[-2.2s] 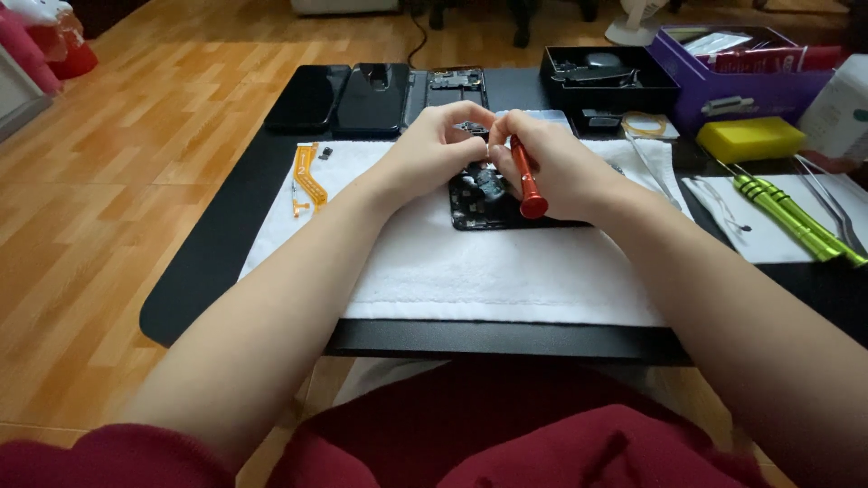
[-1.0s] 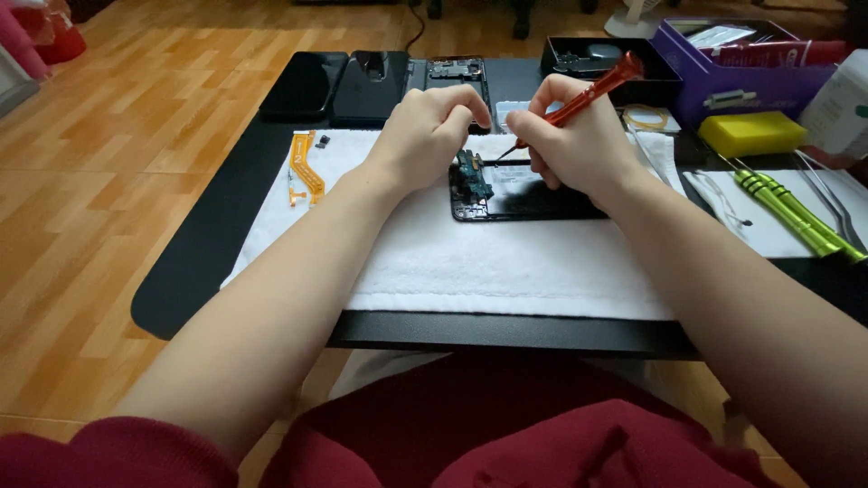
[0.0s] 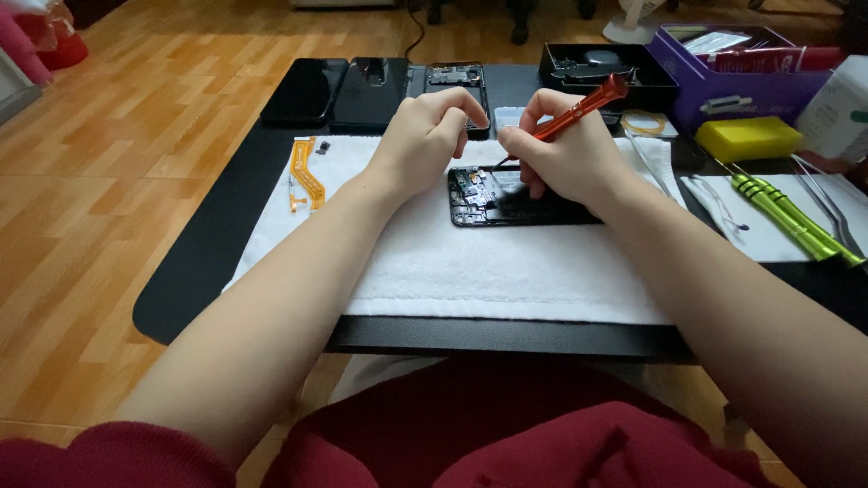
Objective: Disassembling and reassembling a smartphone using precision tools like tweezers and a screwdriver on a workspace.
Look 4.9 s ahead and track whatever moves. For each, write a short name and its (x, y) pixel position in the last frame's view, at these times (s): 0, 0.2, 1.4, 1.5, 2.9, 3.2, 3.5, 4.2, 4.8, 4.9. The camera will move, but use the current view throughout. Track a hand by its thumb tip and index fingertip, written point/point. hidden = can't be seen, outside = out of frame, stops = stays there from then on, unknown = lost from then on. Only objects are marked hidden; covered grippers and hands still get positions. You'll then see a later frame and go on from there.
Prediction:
red precision screwdriver: (567, 118) (569, 116) (582, 110) (589, 108) (638, 91) (640, 93) (639, 96) (555, 130) (515, 158) (515, 158)
left hand: (456, 117)/(484, 132) (456, 118)/(483, 132) (482, 164)/(483, 160) (485, 168)/(487, 165) (512, 144)/(509, 153) (511, 124)/(508, 129) (512, 116)/(507, 121) (478, 160)/(464, 153) (476, 170)/(458, 168) (478, 158)/(461, 162)
right hand: (499, 131)/(524, 144) (501, 130)/(524, 143) (521, 128)/(537, 135) (526, 121)/(543, 130) (560, 98)/(581, 109) (558, 95)/(577, 109) (557, 100)/(574, 112) (574, 135)/(559, 135) (516, 141)/(504, 146) (489, 148)/(489, 156)

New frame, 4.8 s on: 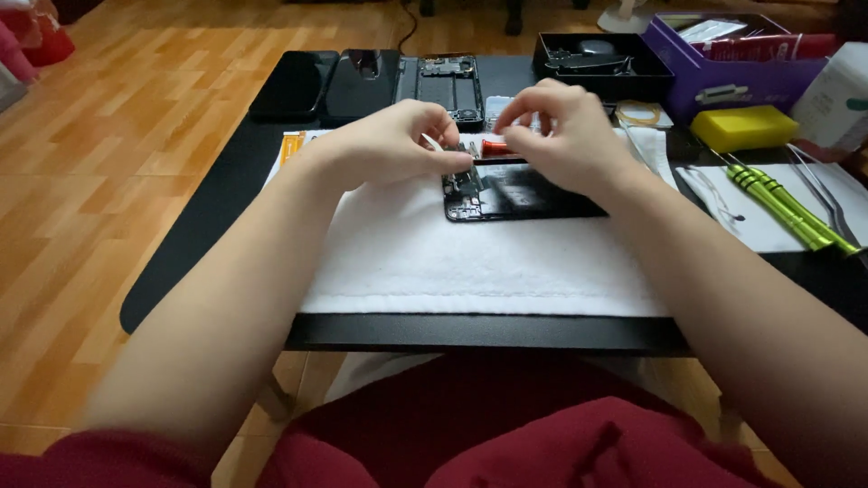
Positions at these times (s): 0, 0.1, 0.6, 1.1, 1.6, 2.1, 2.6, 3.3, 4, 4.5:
small green charging board: (464, 183) (464, 178) (455, 165) (457, 165) (459, 162) (451, 156) (324, 133) (340, 151) stops
left hand: (470, 162)/(452, 161) (472, 150)/(455, 155) (467, 136)/(469, 120) (461, 140)/(464, 122) (454, 140)/(460, 128) (444, 121)/(446, 113) (330, 103)/(326, 119) (341, 118)/(337, 129) (355, 157)/(357, 137) (348, 168)/(353, 144)
right hand: (510, 132)/(498, 138) (483, 140)/(483, 148) (471, 157)/(470, 154) (467, 161)/(474, 168) (474, 152)/(475, 163) (488, 138)/(491, 149) stops

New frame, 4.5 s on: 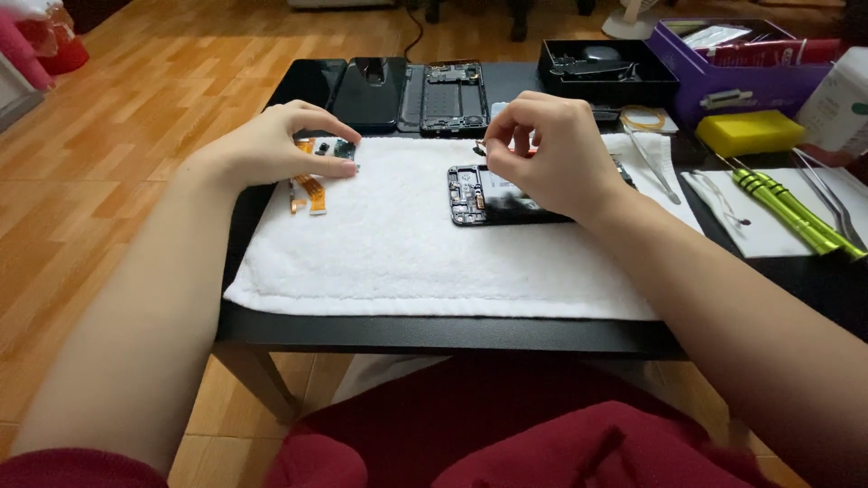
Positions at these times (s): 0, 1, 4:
small headphone jack module: (480, 148) (469, 150) (320, 153)
left hand: (355, 171)/(360, 147) (465, 152)/(465, 147) (505, 193)/(494, 101)
right hand: (498, 145)/(494, 152) (479, 149)/(476, 152) (736, 55)/(697, 63)

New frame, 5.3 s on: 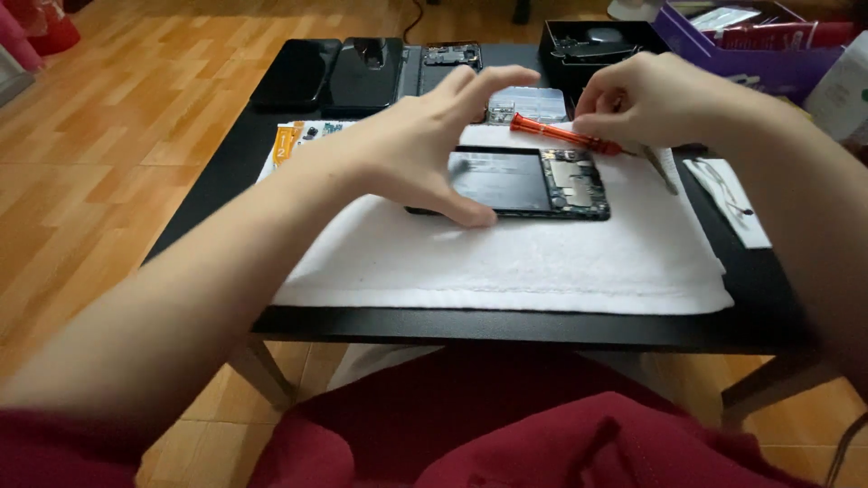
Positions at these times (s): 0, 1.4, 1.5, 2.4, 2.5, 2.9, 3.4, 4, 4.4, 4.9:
red precision screwdriver: (575, 137) (519, 116) stops
phone motherboard: (574, 182) (561, 186) (561, 186) hidden hidden hidden hidden hidden hidden (570, 200)
left hand: (486, 219)/(536, 79) (539, 224)/(514, 164) stops
right hand: (573, 130)/(580, 131) (584, 171)/(559, 161) (578, 167)/(555, 157) (498, 163)/(530, 154) (497, 164)/(529, 154) (494, 164)/(535, 157) (495, 164)/(533, 159) (496, 166)/(534, 158) (494, 164)/(529, 157) (502, 154)/(529, 153)

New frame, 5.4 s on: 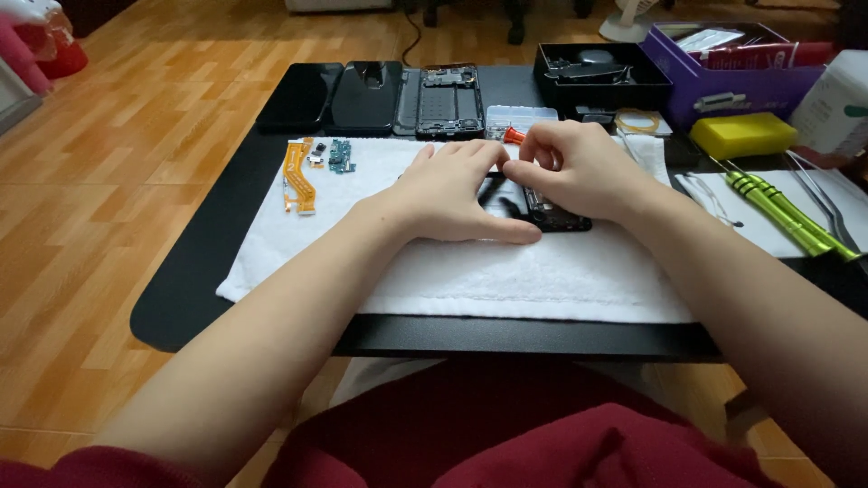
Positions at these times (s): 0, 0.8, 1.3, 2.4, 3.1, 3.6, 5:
phone motherboard: (556, 210) (558, 211) (559, 216) (578, 204) (576, 163) (584, 162) (495, 127)
left hand: (540, 237)/(505, 179) (540, 236)/(506, 178) (541, 238)/(506, 181) (342, 56)/(411, 80) (569, 181)/(573, 145) (569, 180)/(569, 192) (487, 103)/(462, 126)
right hand: (508, 169)/(528, 170) (502, 167)/(531, 168) (508, 174)/(530, 175) (542, 108)/(590, 152) (618, 104)/(596, 146) (647, 108)/(603, 156) (528, 125)/(515, 105)

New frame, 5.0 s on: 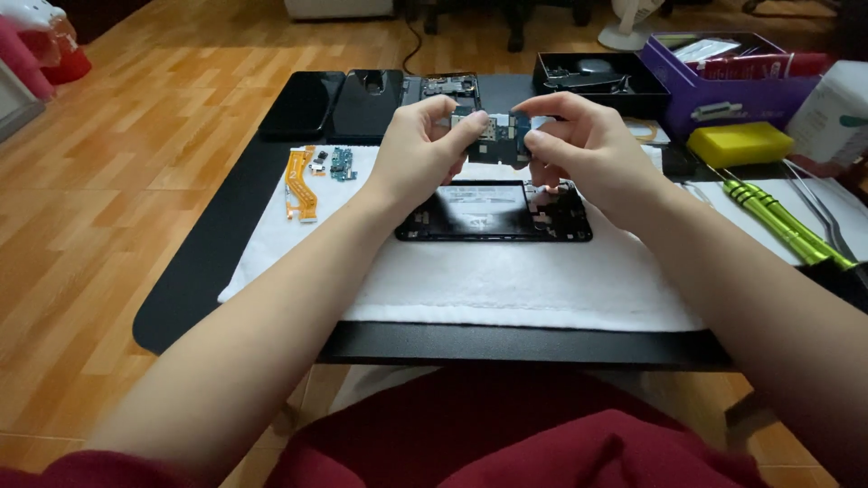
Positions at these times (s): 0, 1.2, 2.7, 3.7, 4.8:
phone motherboard: (494, 138) (485, 186) (492, 193) stops
silver tweezers: (630, 168) (630, 168) (518, 145) stops
left hand: (485, 115)/(461, 137) (502, 139)/(480, 173) (512, 181)/(496, 160) (510, 166)/(500, 172) (510, 164)/(494, 167)
right hand: (526, 137)/(513, 117) (580, 136)/(591, 141) (504, 142)/(516, 167) (507, 138)/(516, 162) (512, 136)/(525, 166)

